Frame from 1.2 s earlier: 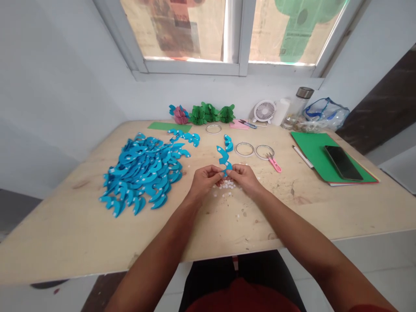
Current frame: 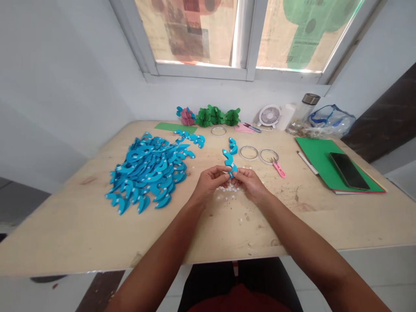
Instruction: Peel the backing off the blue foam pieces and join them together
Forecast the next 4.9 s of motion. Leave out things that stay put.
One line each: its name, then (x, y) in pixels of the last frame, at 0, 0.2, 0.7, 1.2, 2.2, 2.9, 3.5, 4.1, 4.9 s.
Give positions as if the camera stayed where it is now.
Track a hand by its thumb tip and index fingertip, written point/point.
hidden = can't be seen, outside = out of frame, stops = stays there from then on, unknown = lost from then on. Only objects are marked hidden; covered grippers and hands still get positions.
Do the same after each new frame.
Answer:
left hand: (231, 176)/(231, 171) (231, 176)/(231, 171) (230, 176)/(230, 176) stops

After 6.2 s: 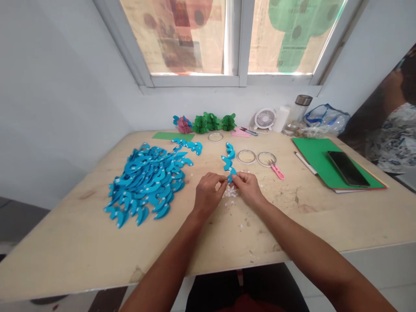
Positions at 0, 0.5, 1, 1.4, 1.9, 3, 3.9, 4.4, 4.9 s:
blue foam piece with white dots: (229, 167) (229, 168) (230, 166) (230, 165) (230, 165) (231, 166) (228, 168) (220, 175) (223, 176)
left hand: (226, 181)/(227, 181) (225, 183)/(226, 184) (226, 181)/(226, 179) (226, 182)/(228, 182) (225, 181)/(226, 181) (225, 183)/(227, 184) (221, 176)/(222, 175) (220, 177)/(219, 178) (224, 180)/(223, 180)

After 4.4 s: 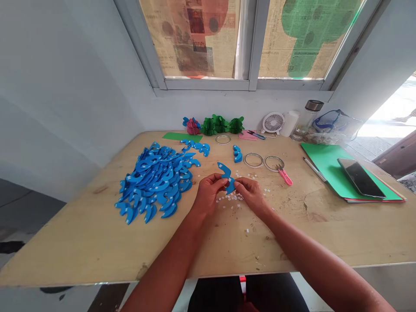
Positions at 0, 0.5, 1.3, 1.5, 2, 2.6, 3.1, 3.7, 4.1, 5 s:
left hand: (229, 180)/(227, 181) (232, 183)/(231, 183) (235, 184)/(234, 184) (236, 184)/(235, 185) (236, 184)/(235, 185) (236, 184)/(235, 185) (237, 185)/(236, 185) (235, 184)/(235, 183) (235, 183)/(236, 183) (232, 183)/(232, 182)
right hand: (235, 184)/(233, 192) (235, 185)/(232, 187) (237, 187)/(238, 190) (238, 187)/(238, 190) (238, 186)/(237, 189) (238, 186)/(237, 189) (238, 186)/(237, 189) (237, 185)/(237, 187) (237, 184)/(237, 186) (247, 179)/(246, 176)

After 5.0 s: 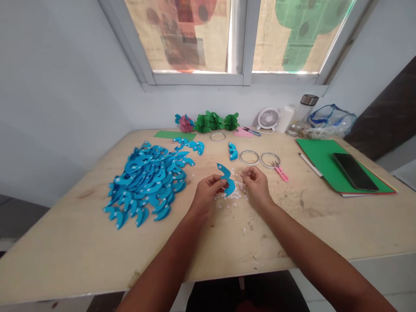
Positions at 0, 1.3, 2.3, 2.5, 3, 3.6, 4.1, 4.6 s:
blue foam piece with white dots: (228, 179) (230, 190) (230, 191) (231, 191) (231, 191) (230, 188) (231, 188) (231, 191)
right hand: (243, 177)/(242, 174) (231, 184)/(232, 187) (231, 183)/(232, 187) (231, 184)/(232, 188) (233, 184)/(232, 188) (232, 184)/(232, 189) (233, 185)/(232, 188) (236, 184)/(236, 187)

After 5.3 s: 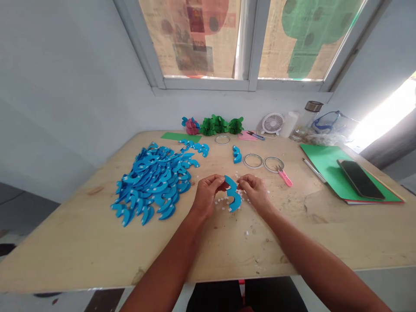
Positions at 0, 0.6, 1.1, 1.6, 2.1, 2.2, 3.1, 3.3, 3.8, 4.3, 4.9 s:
blue foam piece with white dots: hidden hidden (179, 172) (206, 167) (234, 181) (234, 181) (235, 193) stops
left hand: (224, 179)/(227, 184) (226, 178)/(230, 182) (179, 173)/(179, 172) (203, 179)/(201, 174) (230, 187)/(228, 185) (228, 183)/(227, 183) (233, 191)/(230, 194) (235, 191)/(231, 194) stops
right hand: (241, 182)/(237, 184) (232, 188)/(232, 191) (234, 186)/(234, 190) (235, 187)/(231, 186) stops

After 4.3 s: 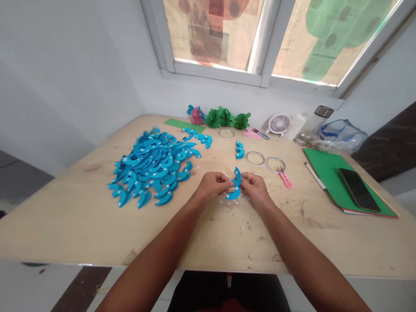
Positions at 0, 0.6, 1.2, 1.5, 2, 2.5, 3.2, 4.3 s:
right hand: (237, 180)/(234, 182) (237, 179)/(235, 182) (237, 180)/(235, 182) (236, 180)/(234, 183) (236, 181)/(234, 183) (238, 179)/(241, 174) (240, 180)/(236, 181) (239, 179)/(239, 180)

